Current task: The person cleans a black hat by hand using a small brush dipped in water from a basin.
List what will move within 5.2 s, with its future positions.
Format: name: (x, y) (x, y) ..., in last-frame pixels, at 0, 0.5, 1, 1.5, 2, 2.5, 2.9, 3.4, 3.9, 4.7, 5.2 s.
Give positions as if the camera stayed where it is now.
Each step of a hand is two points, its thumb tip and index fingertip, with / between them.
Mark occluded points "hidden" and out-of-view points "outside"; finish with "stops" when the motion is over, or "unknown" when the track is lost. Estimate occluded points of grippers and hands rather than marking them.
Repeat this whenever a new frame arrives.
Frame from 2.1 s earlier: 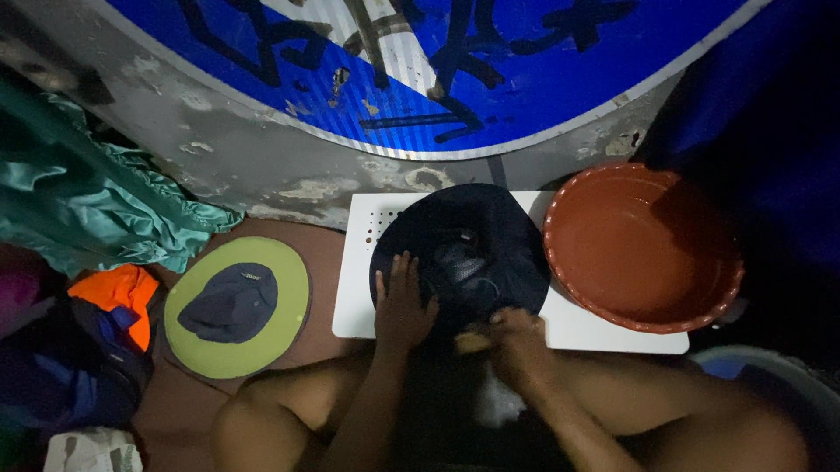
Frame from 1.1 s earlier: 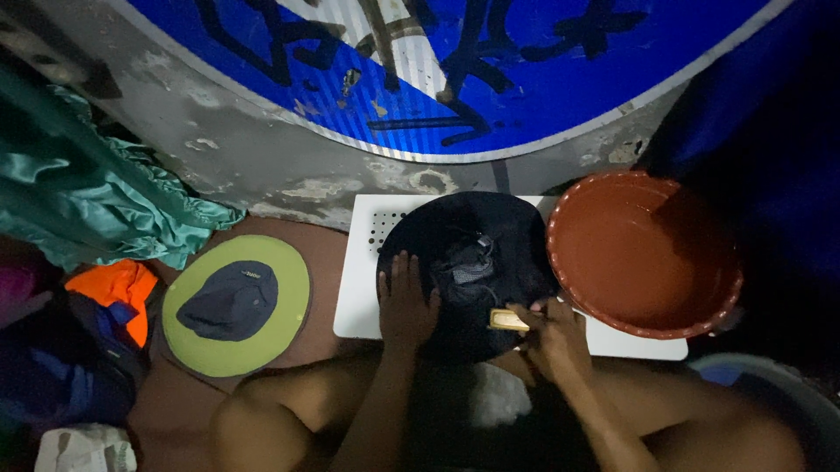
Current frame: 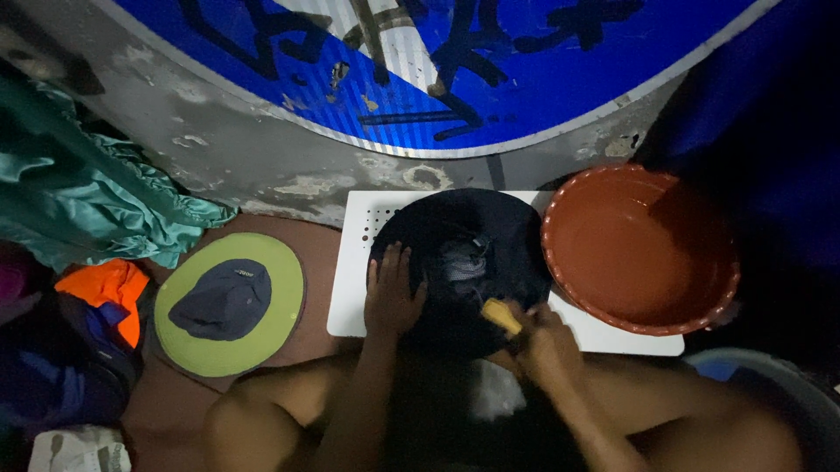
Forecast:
small wooden scrub brush: (503, 317) (502, 316) (517, 306) (510, 310) (512, 309) (523, 302) (509, 311) (521, 310) (526, 310) (475, 343) (639, 220)
left hand: (423, 283)/(407, 248) (415, 283)/(403, 248) (429, 286)/(388, 264) (425, 283)/(393, 254) (423, 283)/(393, 252) (424, 283)/(396, 249) (420, 287)/(384, 270) (433, 301)/(395, 271) (432, 298)/(398, 264) (438, 295)/(403, 263) (440, 296)/(405, 265)
right hand: (513, 342)/(511, 310) (506, 342)/(513, 304) (522, 335)/(527, 299) (516, 339)/(526, 308) (519, 348)/(523, 305) (522, 338)/(531, 306) (510, 343)/(517, 313) (521, 339)/(529, 303) (527, 347)/(539, 310) (485, 362)/(481, 327) (667, 234)/(666, 223)

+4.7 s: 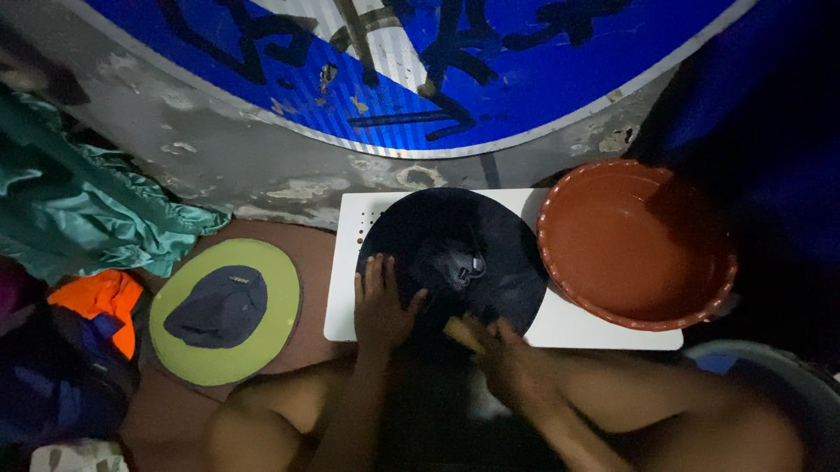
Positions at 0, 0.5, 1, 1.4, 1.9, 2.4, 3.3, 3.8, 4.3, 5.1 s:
small wooden scrub brush: (465, 336) (624, 209) (609, 217) (623, 201) (613, 217) (539, 273) (505, 317) (488, 321) (475, 331) (488, 318)
right hand: (475, 354)/(470, 319) (651, 223)/(650, 212) (636, 223)/(628, 213) (627, 215)/(636, 204) (618, 252)/(632, 219) (537, 291)/(552, 260) (517, 340)/(500, 307) (501, 332)/(490, 312) (476, 340)/(479, 315) (498, 333)/(482, 309)

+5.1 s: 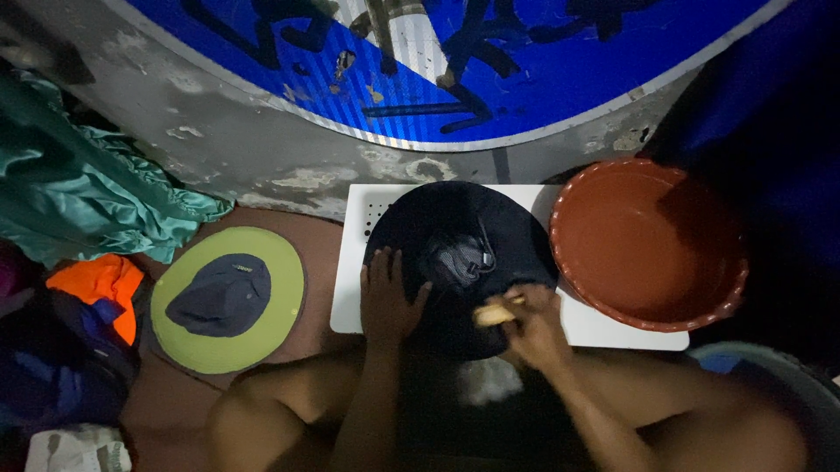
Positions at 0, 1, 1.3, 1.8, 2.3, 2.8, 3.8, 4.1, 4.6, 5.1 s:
small wooden scrub brush: (495, 313) (485, 328) (462, 340) (454, 341) (456, 341) (453, 344) (448, 353) (485, 316) stops
right hand: (505, 329)/(489, 304) (500, 335)/(488, 313) (483, 340)/(475, 321) (490, 346)/(470, 323) (490, 346)/(479, 328) (484, 349)/(467, 323) (474, 351)/(461, 334) (503, 339)/(490, 306) (498, 343)/(494, 300) (497, 332)/(492, 301)

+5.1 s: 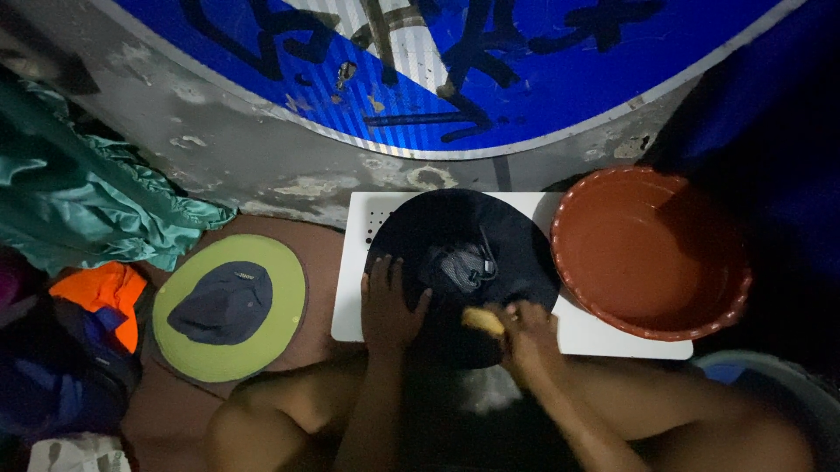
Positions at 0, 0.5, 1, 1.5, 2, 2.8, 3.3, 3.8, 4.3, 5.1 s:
small wooden scrub brush: (483, 321) (491, 317) (496, 305) (499, 303) (495, 303) (516, 298) (508, 297) (499, 300) (500, 294) (493, 308)
right hand: (497, 341)/(492, 310) (504, 338)/(495, 306) (505, 331)/(510, 299) (514, 348)/(514, 301) (500, 328)/(511, 297) (521, 328)/(528, 294) (517, 328)/(520, 289) (506, 329)/(509, 293) (502, 319)/(514, 290) (504, 336)/(504, 310)

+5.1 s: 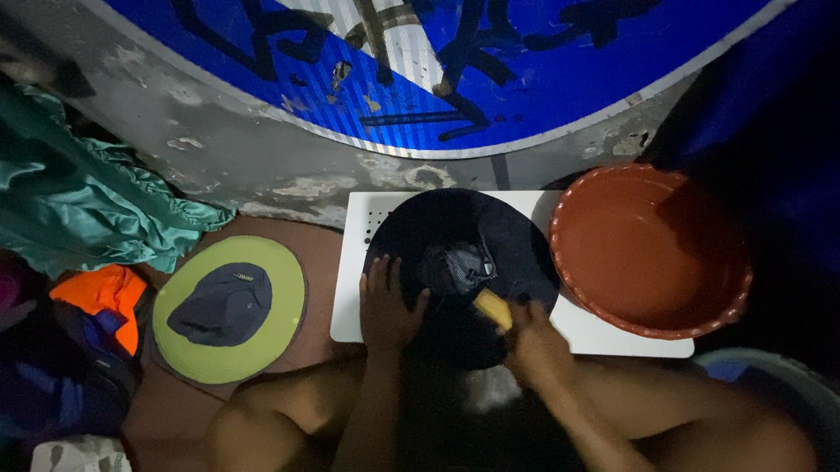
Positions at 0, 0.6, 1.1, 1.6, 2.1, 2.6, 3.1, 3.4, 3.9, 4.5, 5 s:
small wooden scrub brush: (493, 309) (510, 312) (516, 307) (517, 309) (515, 312) (518, 308) (511, 309) (464, 338) (455, 335) (492, 304) (499, 298)
right hand: (505, 337)/(505, 312) (522, 347)/(525, 308) (525, 344)/(530, 309) (528, 334)/(525, 306) (527, 336)/(519, 306) (529, 343)/(530, 310) (515, 343)/(520, 301) (492, 357)/(476, 326) (475, 354)/(470, 326) (500, 333)/(498, 298) (510, 332)/(504, 288)

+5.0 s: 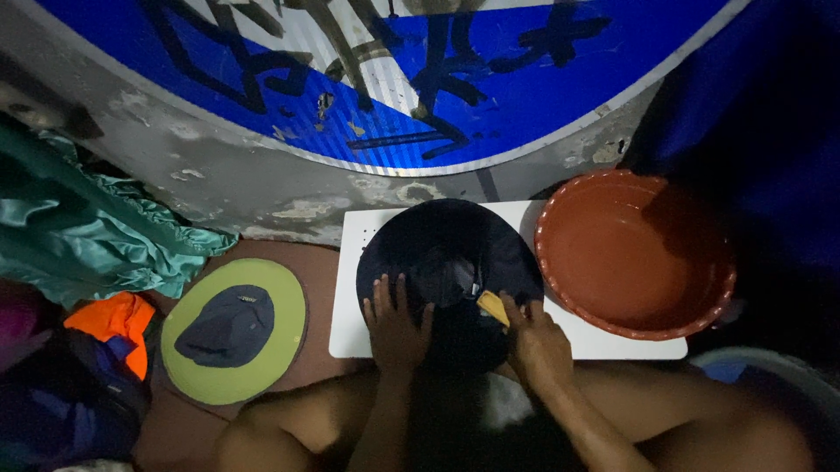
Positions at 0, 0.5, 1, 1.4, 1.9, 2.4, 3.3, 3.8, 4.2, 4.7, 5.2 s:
small wooden scrub brush: (493, 308) (498, 310) (509, 310) (483, 325) (494, 319) (487, 324) (450, 350) (463, 343) (475, 333) (486, 326) (494, 314)
right hand: (506, 341)/(498, 298) (513, 346)/(503, 300) (528, 344)/(511, 298) (499, 362)/(495, 326) (505, 359)/(501, 317) (505, 349)/(499, 322) (484, 367)/(478, 353) (487, 364)/(468, 330) (498, 361)/(479, 324) (498, 367)/(491, 314) (509, 342)/(499, 303)

